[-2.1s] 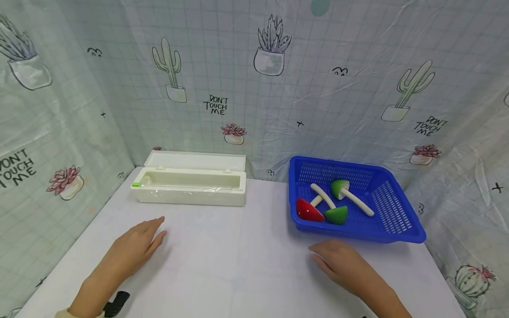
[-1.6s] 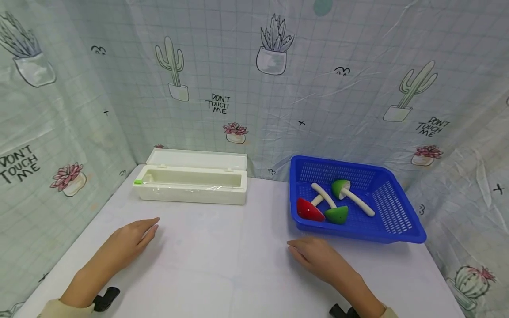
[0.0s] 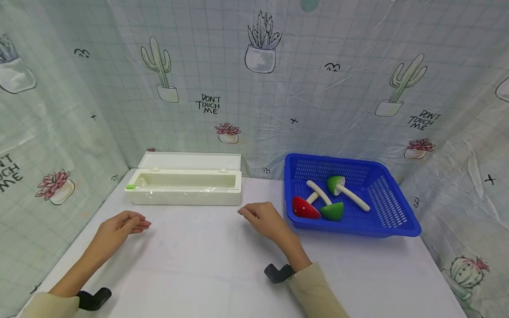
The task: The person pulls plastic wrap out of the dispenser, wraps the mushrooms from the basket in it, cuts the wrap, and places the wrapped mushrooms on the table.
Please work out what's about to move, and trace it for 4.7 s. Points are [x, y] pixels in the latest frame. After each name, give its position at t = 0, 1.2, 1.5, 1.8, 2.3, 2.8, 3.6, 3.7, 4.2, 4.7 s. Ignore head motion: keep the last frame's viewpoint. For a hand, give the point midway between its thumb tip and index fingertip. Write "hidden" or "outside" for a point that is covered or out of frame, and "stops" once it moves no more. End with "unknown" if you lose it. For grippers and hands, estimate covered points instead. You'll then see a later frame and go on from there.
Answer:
clear plastic wrap: [185, 189] [185, 189] [184, 189] [184, 190] [184, 191] [183, 192] [180, 197] stops
left hand: [141, 218] [136, 196] [139, 193] [144, 194] [142, 193] [140, 198] unknown
right hand: [238, 214] [221, 191] [221, 192] [221, 195] [217, 194] [218, 198] [222, 209] [222, 209] [223, 207] [223, 202]

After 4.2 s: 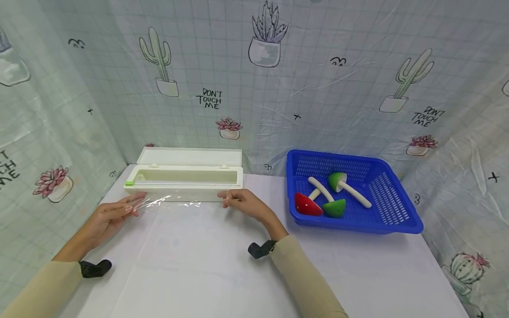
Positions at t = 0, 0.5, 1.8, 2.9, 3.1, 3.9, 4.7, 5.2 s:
clear plastic wrap: [181, 197] [180, 195] [182, 167] [179, 165] [178, 165] [176, 165] [174, 163] [177, 159]
left hand: [133, 210] [131, 209] [123, 160] [113, 158] [112, 158] [107, 157] [104, 153] [121, 132]
right hand: [225, 204] [225, 199] [224, 169] [225, 165] stops

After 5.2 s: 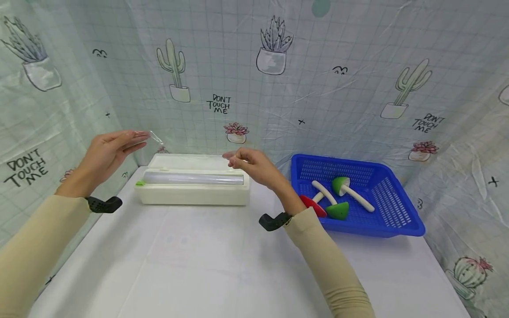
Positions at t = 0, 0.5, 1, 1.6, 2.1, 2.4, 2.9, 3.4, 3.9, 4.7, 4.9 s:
clear plastic wrap: [189, 159] [192, 154] [186, 164] [180, 175] [180, 175] [176, 207] [193, 213] [201, 205] [198, 216] [189, 219] [190, 220]
left hand: [137, 134] [149, 123] [122, 144] [106, 163] [102, 166] [106, 203] [149, 220] [164, 205] [159, 223] [136, 229] [139, 213]
right hand: [230, 165] [229, 169] [228, 178] [225, 186] [225, 187] [221, 227] [227, 232] [237, 219] [237, 235] [229, 204] [229, 204]

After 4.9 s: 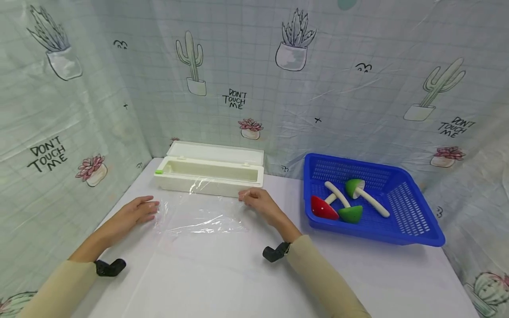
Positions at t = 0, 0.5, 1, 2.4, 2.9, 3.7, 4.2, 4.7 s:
clear plastic wrap: [201, 214] [204, 201] [203, 200] [205, 210] stops
left hand: [152, 203] [167, 182] [158, 187] [166, 203] [167, 180] [169, 179] [165, 190] [162, 196]
right hand: [240, 200] [239, 200] [237, 200] [240, 197] [241, 194] [239, 187] [241, 199] [243, 204]

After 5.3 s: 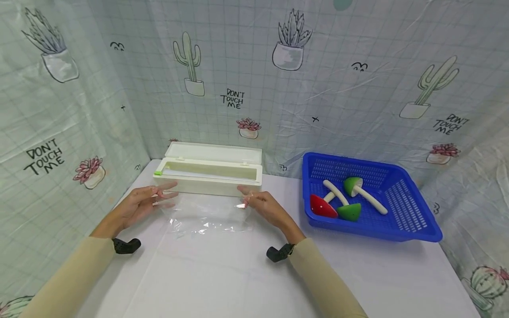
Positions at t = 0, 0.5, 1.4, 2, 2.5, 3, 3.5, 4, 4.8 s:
clear plastic wrap: [207, 210] [205, 214] [206, 221] stops
green-capped toy mushroom: [344, 203] [344, 203] [344, 203] [344, 203] [344, 203] [344, 203] [350, 202] [351, 201] [348, 173]
left hand: [157, 197] [163, 216] [158, 239] [153, 243] [151, 245] [150, 231] [156, 237] stops
right hand: [245, 205] [247, 218] [247, 237] [247, 246] [293, 213] [350, 207] [350, 209] [351, 214] [336, 177]

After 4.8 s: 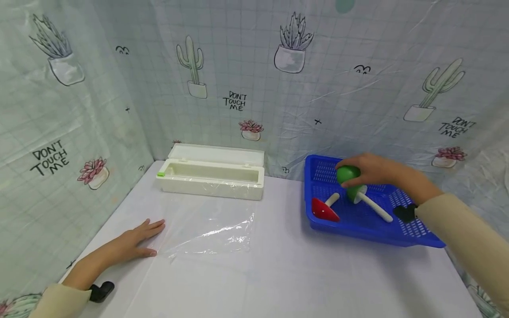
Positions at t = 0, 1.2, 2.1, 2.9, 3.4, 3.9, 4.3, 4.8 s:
clear plastic wrap: [207, 225] [207, 225] [207, 225] [207, 225] [209, 226] [214, 221] [213, 215] [214, 211]
green-capped toy mushroom: [350, 177] [230, 212] [191, 228] [195, 226] [194, 225] [203, 224] [201, 221] [204, 218]
left hand: [159, 241] [156, 241] [157, 242] [164, 240] [172, 233] [186, 221] [187, 219] [192, 218]
right hand: [337, 180] [222, 211] [182, 228] [187, 227] [186, 226] [192, 218] [201, 224] [231, 235]

